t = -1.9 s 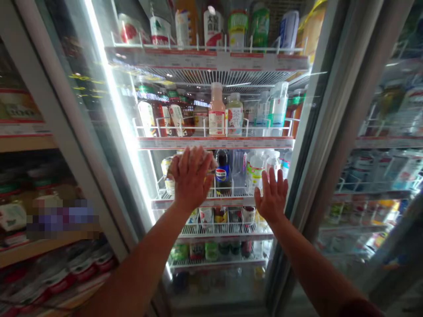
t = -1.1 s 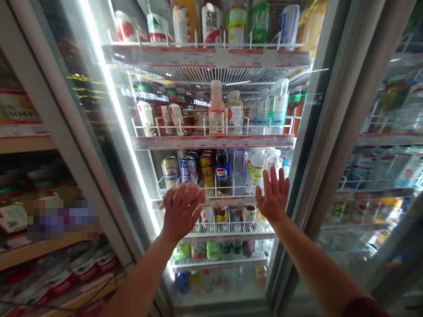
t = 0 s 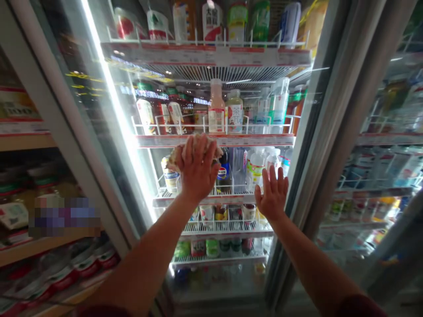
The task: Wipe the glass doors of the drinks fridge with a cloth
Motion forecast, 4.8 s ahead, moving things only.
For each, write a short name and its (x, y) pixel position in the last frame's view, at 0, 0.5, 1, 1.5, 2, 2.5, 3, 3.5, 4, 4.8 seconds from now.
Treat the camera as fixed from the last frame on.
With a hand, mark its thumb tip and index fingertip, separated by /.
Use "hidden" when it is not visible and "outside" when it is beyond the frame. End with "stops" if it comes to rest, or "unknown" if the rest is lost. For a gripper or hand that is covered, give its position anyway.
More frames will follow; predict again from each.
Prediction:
light beige cleaning cloth: (194, 154) (209, 157) (216, 185) (217, 184) (208, 190) (210, 208) (247, 210) (250, 198) (242, 199) (222, 186)
left hand: (219, 168)/(217, 145) (233, 171)/(235, 149) (234, 196)/(242, 180) (236, 199)/(245, 183) (226, 206)/(236, 194) (222, 215)/(235, 206) (243, 232)/(242, 204) (175, 180)/(165, 163) stops

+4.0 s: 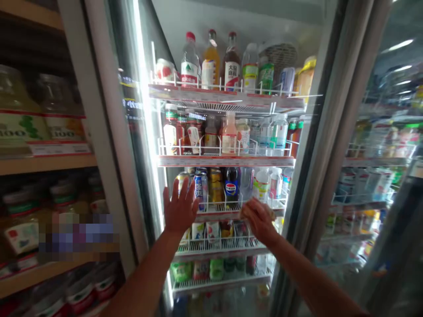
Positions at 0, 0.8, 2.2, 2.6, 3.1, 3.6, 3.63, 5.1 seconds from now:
light beige cleaning cloth: (258, 212) (242, 201) (234, 201) (245, 198) (279, 190) (285, 177) (287, 175) (233, 196)
right hand: (249, 211)/(244, 202) (237, 205)/(232, 194) (225, 207)/(216, 203) (239, 202)/(228, 194) (272, 195)/(265, 190) (282, 186)/(276, 178) (280, 185)/(275, 177) (225, 203)/(214, 200)

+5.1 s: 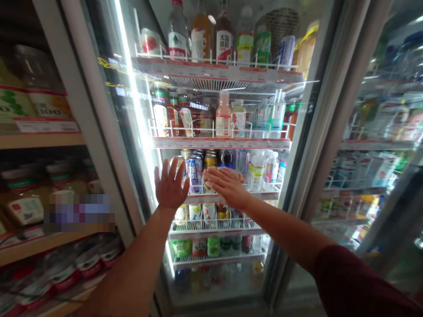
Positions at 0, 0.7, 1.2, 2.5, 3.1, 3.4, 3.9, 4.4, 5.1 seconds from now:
light beige cleaning cloth: (223, 178) (246, 164) (246, 183) (235, 174) (229, 144) (238, 163) (246, 157) (242, 157) (239, 168)
right hand: (215, 184)/(204, 181) (240, 172)/(231, 162) (241, 188)/(230, 181) (224, 180)/(214, 174) (217, 152)/(206, 141) (230, 172)/(219, 162) (236, 164)/(227, 153) (233, 165)/(224, 151) (231, 175)/(221, 164)

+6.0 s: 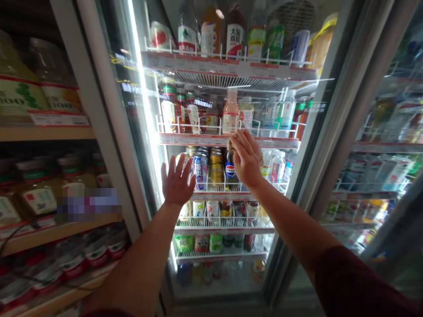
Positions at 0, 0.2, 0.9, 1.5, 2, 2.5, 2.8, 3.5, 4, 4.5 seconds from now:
light beige cleaning cloth: (245, 149) (231, 179) (262, 166) (264, 195) (287, 181) (261, 152) (236, 165) (229, 191) (217, 213) (215, 212)
right hand: (236, 158)/(227, 142) (221, 183)/(207, 175) (251, 172)/(244, 161) (256, 198)/(244, 193) (280, 187)/(279, 176) (252, 163)/(248, 149) (228, 171)/(217, 159) (223, 195)/(211, 188) (208, 218)/(196, 213) (205, 219)/(192, 214)

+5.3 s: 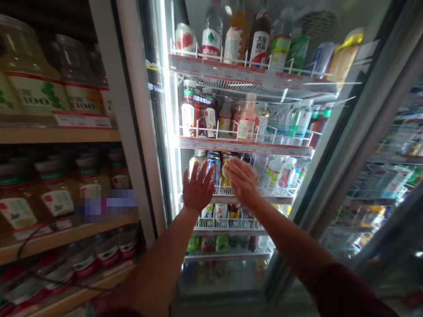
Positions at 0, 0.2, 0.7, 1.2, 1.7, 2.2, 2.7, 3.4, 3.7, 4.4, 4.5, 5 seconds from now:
light beige cleaning cloth: (240, 173) (266, 150) (275, 172) (284, 195) (272, 218) (252, 211) (234, 174) (240, 207) (239, 204) (249, 227) (254, 233) (274, 222)
left hand: (213, 180)/(214, 166) (213, 180)/(214, 166) (213, 180)/(214, 165) (213, 179)/(216, 164) (202, 201)/(200, 188) (203, 201)/(197, 186) stops
right hand: (232, 174)/(224, 163) (258, 158)/(257, 143) (268, 176)/(267, 164) (280, 195)/(276, 185) (268, 219)/(258, 213) (243, 216)/(232, 211) (222, 180)/(213, 171) (232, 213)/(225, 203) (232, 211)/(223, 203) (242, 233)/(233, 228) (246, 238)/(236, 236) (268, 226)/(260, 220)

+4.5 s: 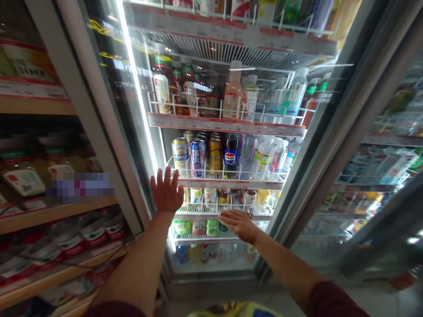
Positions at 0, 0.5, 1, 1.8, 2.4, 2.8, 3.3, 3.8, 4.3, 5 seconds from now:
light beige cleaning cloth: (236, 218) (257, 207) (287, 182) (240, 175) (213, 168) (204, 166) (220, 183) (238, 193) (263, 195) (254, 179)
right hand: (227, 223)/(217, 220) (251, 211)/(242, 205) (281, 189)/(281, 178) (233, 181)/(227, 171) (203, 176)/(193, 166) (193, 174)/(183, 166) (216, 187)/(205, 178) (234, 196)/(222, 190) (260, 195)/(253, 187) (250, 185)/(246, 174)

